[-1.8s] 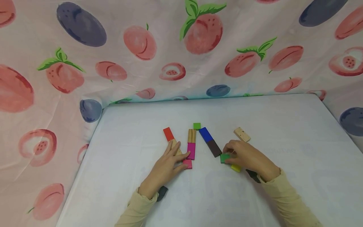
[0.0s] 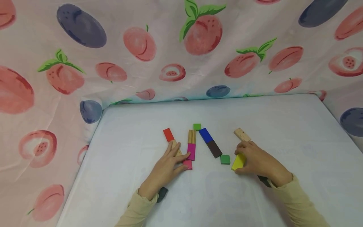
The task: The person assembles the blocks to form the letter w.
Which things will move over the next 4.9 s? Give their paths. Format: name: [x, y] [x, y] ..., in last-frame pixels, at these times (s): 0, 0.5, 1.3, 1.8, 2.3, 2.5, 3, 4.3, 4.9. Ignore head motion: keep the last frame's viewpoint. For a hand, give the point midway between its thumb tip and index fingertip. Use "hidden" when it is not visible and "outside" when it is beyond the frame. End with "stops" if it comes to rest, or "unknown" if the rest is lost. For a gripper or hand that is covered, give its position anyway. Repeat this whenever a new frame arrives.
yellow rectangular block: [239, 162] [238, 161] [237, 154] [235, 149] [232, 146] stops
right hand: [235, 164] [235, 162] [234, 155] [232, 150] [229, 147] [228, 147] [228, 148] [232, 141] [236, 138]

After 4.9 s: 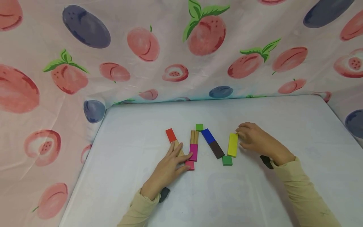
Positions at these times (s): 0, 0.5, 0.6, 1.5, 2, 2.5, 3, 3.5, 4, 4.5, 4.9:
light wooden block with dots: [243, 136] [243, 136] [244, 136] [243, 134] [241, 129] [240, 128] [238, 127] [235, 126] stops
right hand: [239, 139] [242, 137] [242, 137] [243, 133] [241, 128] [238, 127] [237, 126] [235, 125] stops

